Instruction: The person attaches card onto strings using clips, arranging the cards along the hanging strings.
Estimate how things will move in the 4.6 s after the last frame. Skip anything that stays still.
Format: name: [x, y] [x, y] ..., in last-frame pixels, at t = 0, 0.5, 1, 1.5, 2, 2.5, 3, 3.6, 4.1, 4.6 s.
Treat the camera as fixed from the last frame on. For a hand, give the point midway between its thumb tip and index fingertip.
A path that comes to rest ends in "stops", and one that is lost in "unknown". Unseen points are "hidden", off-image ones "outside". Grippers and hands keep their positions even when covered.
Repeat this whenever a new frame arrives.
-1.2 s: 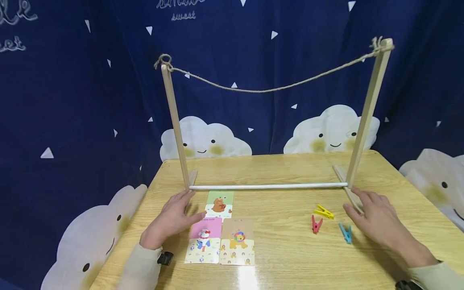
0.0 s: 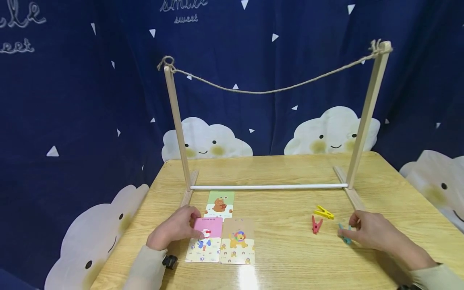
pink and cream cartoon card: [204, 240] [204, 240] [205, 225] [215, 197] [217, 174] [218, 162] [221, 153] [220, 148] [217, 145] [217, 137]
blue clothespin: [346, 234] [351, 236] [346, 210] [333, 187] [322, 171] [308, 167] [300, 169] [293, 173] [292, 176] [285, 175]
left hand: [205, 228] [203, 226] [205, 208] [212, 183] [214, 161] [213, 148] [214, 141] [213, 137] [210, 134] [210, 126]
right hand: [346, 229] [347, 229] [343, 203] [333, 180] [323, 167] [310, 164] [302, 167] [295, 170] [293, 173] [287, 172]

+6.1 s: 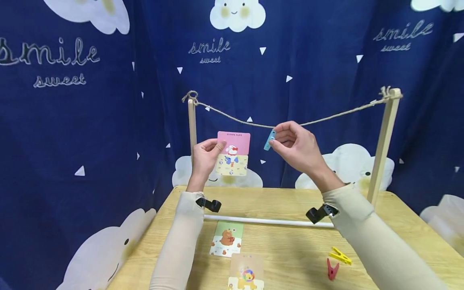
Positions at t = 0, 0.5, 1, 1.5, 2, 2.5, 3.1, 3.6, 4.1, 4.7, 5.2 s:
blue clothespin: [270, 140] [264, 119] [251, 109] [243, 112] [241, 116] [238, 119] [239, 120] stops
left hand: [227, 141] [228, 139] [230, 138] [229, 137] [230, 136] [230, 135] [231, 135] [228, 133] [222, 136] [247, 191] [251, 219]
right hand: [274, 137] [268, 114] [257, 104] [249, 105] [248, 109] [245, 113] [243, 114] [244, 113] [270, 116] [310, 186] [330, 210]

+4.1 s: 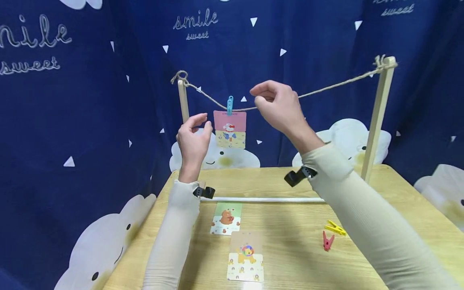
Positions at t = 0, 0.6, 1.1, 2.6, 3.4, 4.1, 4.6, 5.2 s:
left hand: [211, 119] [239, 173] [245, 199] [243, 232] [242, 238] stops
right hand: [258, 96] [302, 166] [322, 188] [332, 214] [331, 226] stops

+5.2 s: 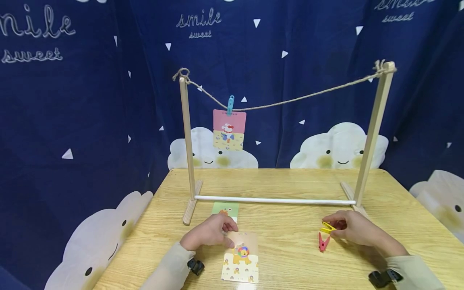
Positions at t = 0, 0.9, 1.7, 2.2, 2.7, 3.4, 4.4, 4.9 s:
left hand: [238, 238] [238, 236] [239, 236] [240, 233] [240, 231] stops
right hand: [327, 227] [327, 224] [328, 223] [328, 221] [329, 220] [328, 216] stops

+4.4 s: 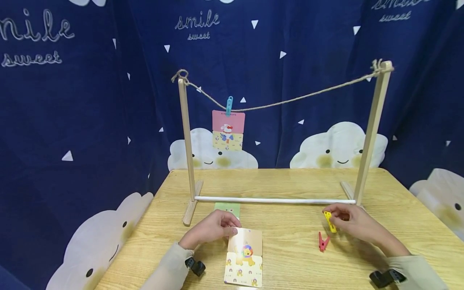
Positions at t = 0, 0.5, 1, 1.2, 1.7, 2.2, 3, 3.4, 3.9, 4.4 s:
tan lion card: [244, 257] [244, 256] [246, 255] [246, 255] [247, 253] [248, 250] [249, 244] [252, 241] [253, 236] [253, 227]
left hand: [241, 230] [241, 229] [242, 228] [242, 227] [242, 226] [242, 223] [242, 219] [244, 215] [246, 211] [245, 202]

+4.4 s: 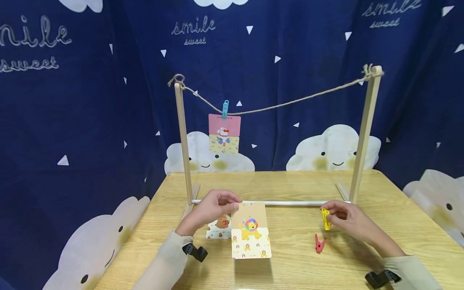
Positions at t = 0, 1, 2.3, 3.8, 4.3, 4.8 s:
tan lion card: [250, 230] [254, 211] [258, 183] [263, 154] [264, 144] [264, 142]
left hand: [242, 204] [245, 188] [246, 162] [250, 134] [253, 126] [254, 122]

